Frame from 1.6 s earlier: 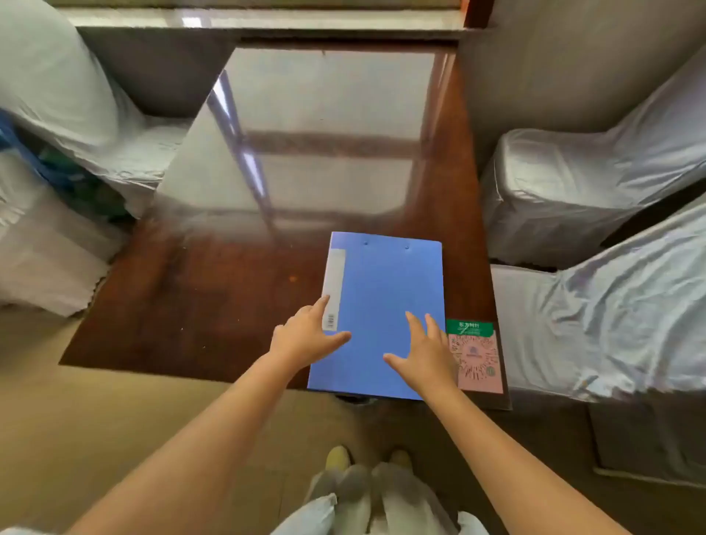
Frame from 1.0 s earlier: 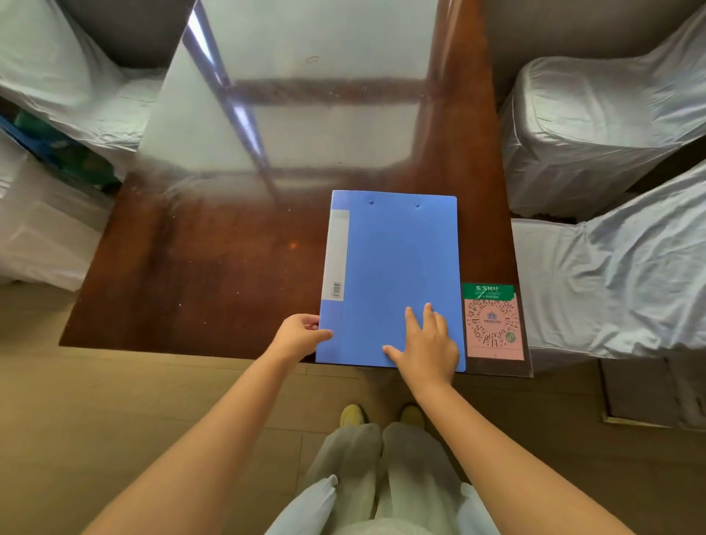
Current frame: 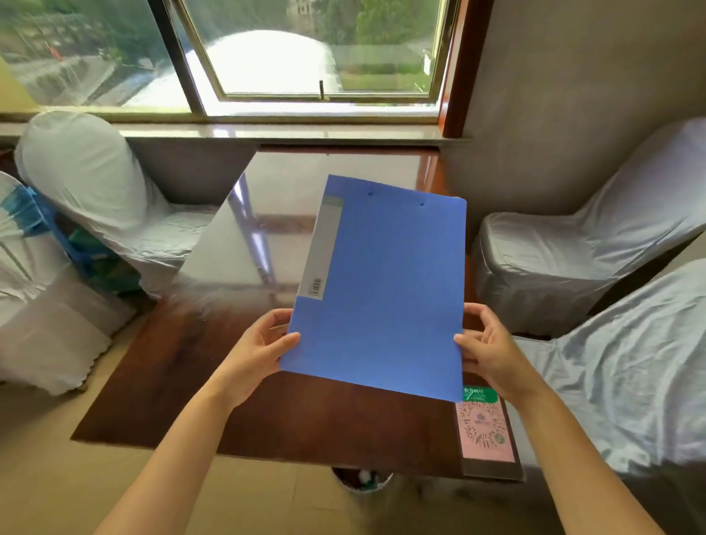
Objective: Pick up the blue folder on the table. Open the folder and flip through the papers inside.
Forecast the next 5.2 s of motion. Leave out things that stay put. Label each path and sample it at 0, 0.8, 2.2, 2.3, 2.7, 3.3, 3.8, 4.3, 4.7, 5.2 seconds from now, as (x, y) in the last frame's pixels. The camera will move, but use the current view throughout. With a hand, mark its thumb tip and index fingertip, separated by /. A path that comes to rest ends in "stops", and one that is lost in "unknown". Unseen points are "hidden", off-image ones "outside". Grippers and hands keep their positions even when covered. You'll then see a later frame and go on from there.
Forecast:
blue folder: (381, 287) (384, 245) (322, 227) (324, 230) (340, 231) (324, 222) (324, 226) (343, 235) (352, 234) (343, 235)
clipped paper menu pages: hidden (435, 322) (425, 227) (424, 230) (381, 226) (353, 218) (354, 221) (381, 230) (392, 234) (382, 232)
left hand: (303, 333)/(307, 311) (308, 321)/(284, 269) (322, 337)/(312, 301) (323, 338)/(316, 303) (321, 333)/(338, 312) (310, 334)/(306, 303) (313, 339)/(306, 306) (335, 342)/(330, 304) (349, 338)/(348, 302) (336, 348)/(335, 319)
right hand: (449, 331)/(450, 308) (499, 271)/(465, 261) (420, 262)/(452, 218) (389, 258)/(402, 218) (275, 335)/(276, 277) (528, 321)/(521, 258) (518, 287)/(523, 281) (492, 256)/(477, 244) (347, 302)/(341, 247) (435, 280)/(435, 239)

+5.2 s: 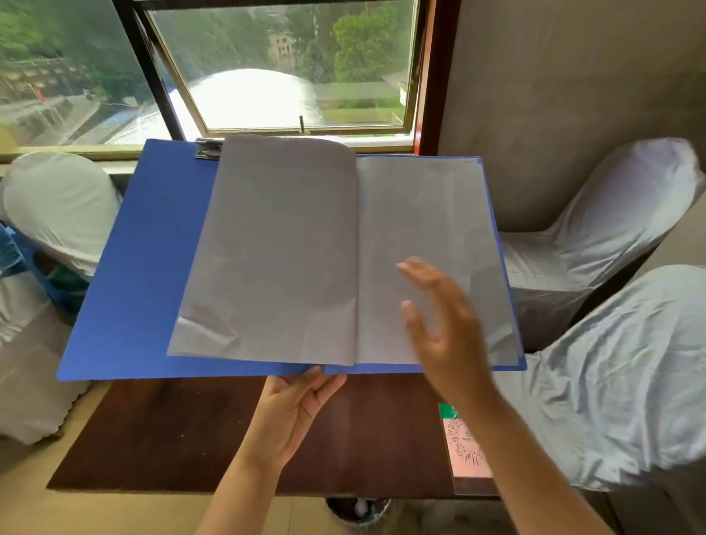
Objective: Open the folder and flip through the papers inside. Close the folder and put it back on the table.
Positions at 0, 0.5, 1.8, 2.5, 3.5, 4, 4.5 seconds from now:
blue folder: (320, 263) (314, 257) (307, 266) (319, 268) (299, 269) (293, 264) (359, 284)
clipped paper menu pages: (356, 258) (337, 254) (350, 262) (356, 265) (328, 269) (328, 261) (438, 315)
left hand: (317, 371)/(315, 343) (300, 372)/(298, 347) (314, 375)/(302, 331) (315, 374)/(310, 336) (285, 387)/(267, 336) (266, 385)/(269, 354) (278, 342)/(299, 340)
right hand: (405, 301)/(402, 262) (496, 335)/(489, 287) (389, 297)/(397, 252) (278, 371)/(270, 321) (482, 309)/(487, 267) (474, 318)/(482, 273) (453, 326)/(456, 282)

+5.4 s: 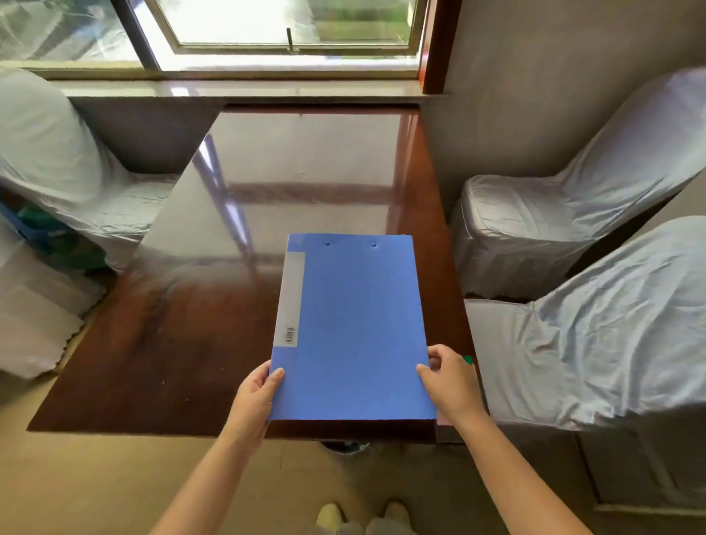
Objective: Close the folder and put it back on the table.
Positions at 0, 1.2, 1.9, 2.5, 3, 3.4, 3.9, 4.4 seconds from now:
blue folder: (351, 323) (355, 342) (363, 347) stops
left hand: (284, 368)/(293, 360) (316, 457)/(326, 411) (320, 454)/(329, 415) (334, 426)/(330, 425) (321, 453)/(331, 420) (324, 454)/(328, 412) (321, 457)/(330, 418) (331, 433)/(331, 399)
right hand: (414, 360)/(417, 357) (401, 452)/(394, 406) (416, 453)/(407, 415) (418, 451)/(412, 414) (419, 451)/(413, 413) (419, 447)/(415, 420) (420, 455)/(414, 423) (413, 441)/(420, 420)

